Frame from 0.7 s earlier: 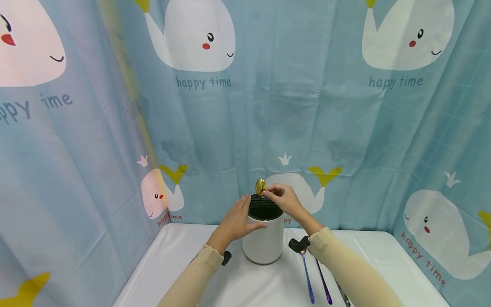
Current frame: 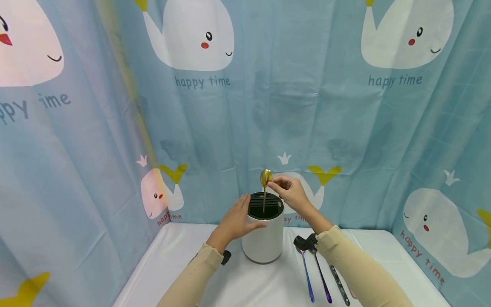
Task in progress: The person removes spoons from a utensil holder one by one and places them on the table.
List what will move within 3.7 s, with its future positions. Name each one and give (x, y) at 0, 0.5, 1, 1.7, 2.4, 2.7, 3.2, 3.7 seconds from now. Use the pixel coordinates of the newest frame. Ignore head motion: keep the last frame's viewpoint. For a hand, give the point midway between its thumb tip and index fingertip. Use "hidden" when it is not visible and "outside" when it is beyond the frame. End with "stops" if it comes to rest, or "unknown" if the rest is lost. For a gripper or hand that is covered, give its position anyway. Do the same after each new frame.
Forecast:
gold spoon: (265, 191) (268, 189) (278, 186) (292, 185) (319, 207) (331, 216) (350, 242) hidden
right hand: (264, 186) (269, 181) (279, 177) (295, 171) (319, 193) (329, 201) (342, 224) unknown

